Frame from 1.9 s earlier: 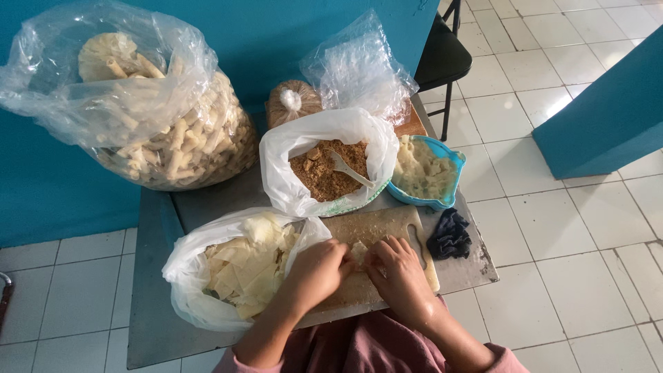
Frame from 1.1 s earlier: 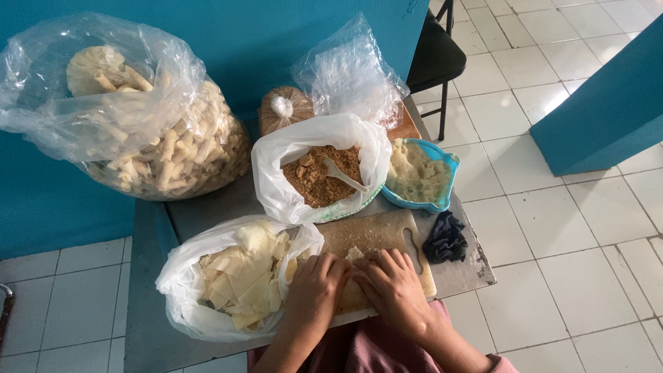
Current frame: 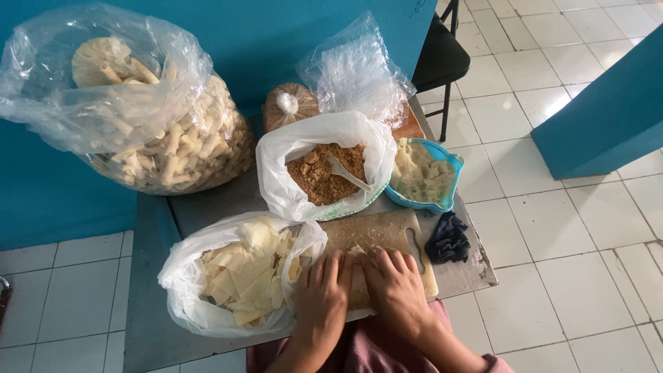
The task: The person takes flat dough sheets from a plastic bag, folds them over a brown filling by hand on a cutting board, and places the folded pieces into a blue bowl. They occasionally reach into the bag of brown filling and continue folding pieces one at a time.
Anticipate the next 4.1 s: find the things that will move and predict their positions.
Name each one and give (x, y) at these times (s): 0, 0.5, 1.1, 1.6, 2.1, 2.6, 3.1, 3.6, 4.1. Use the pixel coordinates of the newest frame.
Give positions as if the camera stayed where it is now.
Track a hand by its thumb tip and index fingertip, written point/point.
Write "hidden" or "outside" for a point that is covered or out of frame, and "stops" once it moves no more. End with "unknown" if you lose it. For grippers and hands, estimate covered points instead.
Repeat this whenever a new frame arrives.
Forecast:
pale dough wrapper: hidden hidden hidden hidden hidden (327, 251) (380, 266) (366, 257) (391, 270)
left hand: (343, 280)/(346, 252) (338, 266)/(341, 235) (232, 274)/(218, 252) (212, 277)/(205, 261) (230, 287)/(220, 271) (326, 266)/(322, 261) (358, 275)/(362, 262) (345, 258)/(369, 262) (379, 275)/(380, 265)
right hand: (371, 281)/(363, 253) (366, 266)/(358, 242) (292, 202)/(289, 177) (144, 108)/(124, 84) (272, 257)/(271, 256) (343, 254)/(340, 245) (398, 273)/(388, 266) (390, 263)/(373, 248) (439, 215)/(444, 206)

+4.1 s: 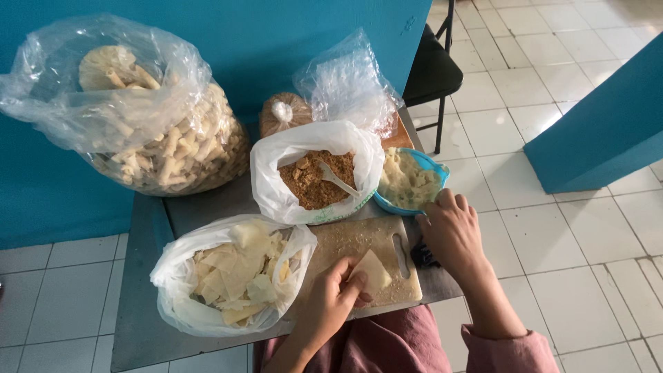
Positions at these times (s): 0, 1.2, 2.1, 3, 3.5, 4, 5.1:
pale dough wrapper: (371, 273) (343, 282) stops
translucent plastic spoon: (338, 180) (338, 180) (338, 180) (354, 182) (366, 189) (375, 279) (343, 162)
left hand: (359, 277)/(362, 268) (329, 284)/(324, 277) (324, 283)/(320, 281) (326, 287)/(320, 286) (323, 285)/(319, 285) (326, 290)/(324, 280) (332, 291)/(325, 278)
right hand: (419, 221)/(424, 213) (367, 296)/(339, 259) (362, 217)/(356, 200) (355, 182)/(353, 177) (382, 187)/(378, 187) (395, 283)/(388, 274) (350, 170)/(356, 166)

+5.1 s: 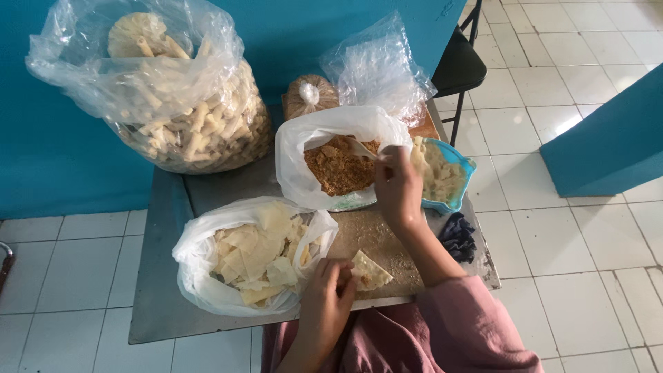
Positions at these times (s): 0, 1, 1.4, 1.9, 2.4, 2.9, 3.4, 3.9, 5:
pale dough wrapper: (369, 273) (359, 264) (359, 262) (361, 263) (361, 258) (360, 256) stops
left hand: (354, 281)/(348, 267) (353, 278)/(350, 268) (357, 281)/(357, 271) (357, 290)/(357, 274) (358, 269)/(349, 263) (352, 280)/(352, 267) (353, 267)/(350, 261) (358, 268)/(353, 261) (356, 263)/(352, 255)
right hand: (379, 161)/(386, 156) (368, 265)/(368, 252) (369, 278)/(367, 267) (372, 289)/(369, 273) (368, 269)/(374, 265) (371, 278)/(369, 265) (364, 264)/(367, 257) (368, 272)/(366, 261) (365, 271)/(363, 252)

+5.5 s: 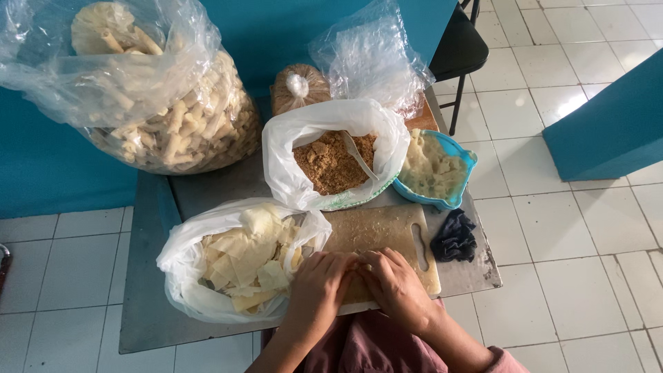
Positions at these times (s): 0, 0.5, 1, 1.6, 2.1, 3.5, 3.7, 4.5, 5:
pale dough wrapper: hidden hidden hidden hidden hidden (365, 233) (372, 235) (345, 246) (373, 238)
left hand: (347, 275)/(349, 255) (343, 277)/(352, 252) (331, 268)/(337, 234) (256, 278)/(246, 252) (216, 289)/(203, 267) (370, 261)/(363, 245) (362, 248)/(363, 237) (339, 264)/(331, 244) (389, 306)/(385, 270)
right hand: (366, 277)/(362, 258) (363, 272)/(361, 248) (358, 265)/(358, 232) (326, 236)/(321, 198) (104, 30)/outside (383, 253)/(395, 204) (425, 244)/(428, 209) (250, 297)/(217, 268) (406, 284)/(406, 263)

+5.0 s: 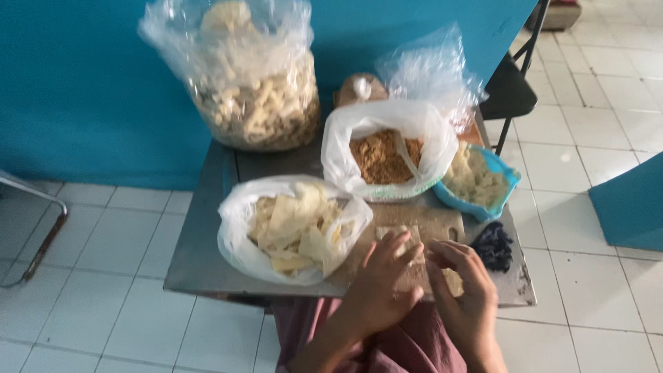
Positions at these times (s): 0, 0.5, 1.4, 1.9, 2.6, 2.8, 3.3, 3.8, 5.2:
small pale dough sheet: hidden hidden hidden hidden (284, 215) (278, 222) (318, 255) (352, 284) hidden
left hand: (410, 288)/(412, 249) (290, 267)/(294, 248) (275, 232)/(283, 219) (273, 207)/(267, 194) (277, 219)/(274, 201) (274, 216)/(277, 214) (306, 248)/(313, 241) (347, 278)/(350, 275) (395, 244)/(395, 236)
right hand: (431, 265)/(435, 243) (457, 311)/(455, 292) (493, 341)/(495, 326) (496, 334)/(497, 323) (459, 339)/(460, 325) (400, 326)/(396, 310) (325, 270)/(336, 239) (381, 269)/(379, 256) (477, 190)/(465, 182)

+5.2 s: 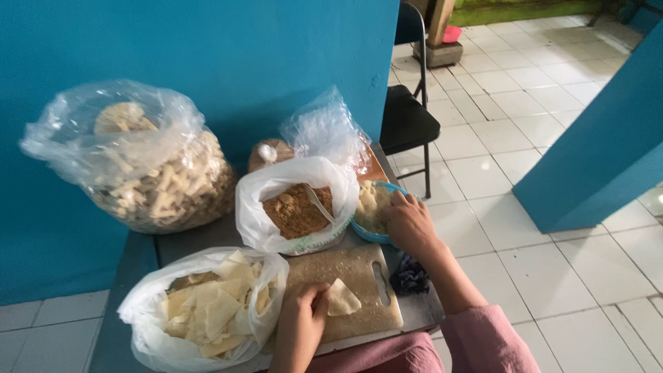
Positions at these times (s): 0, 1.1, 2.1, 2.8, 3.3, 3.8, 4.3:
pale dough wrapper: (342, 299) (327, 308) (328, 304) (327, 306) (326, 307) (325, 308) (324, 312)
translucent plastic spoon: (320, 206) (320, 206) (320, 206) (337, 204) (341, 214) (345, 229) (348, 230)
left hand: (326, 295)/(326, 286) (305, 312)/(295, 305) (300, 317)/(290, 312) (288, 322)/(283, 321) (288, 318)/(286, 312) (287, 321)/(287, 314) (287, 324)/(286, 317)
right hand: (390, 222)/(379, 217) (385, 250)/(375, 248) (349, 275)/(335, 261) (332, 211)/(331, 205) (344, 216)/(343, 214) (354, 233)/(351, 231) (357, 234)/(355, 234)

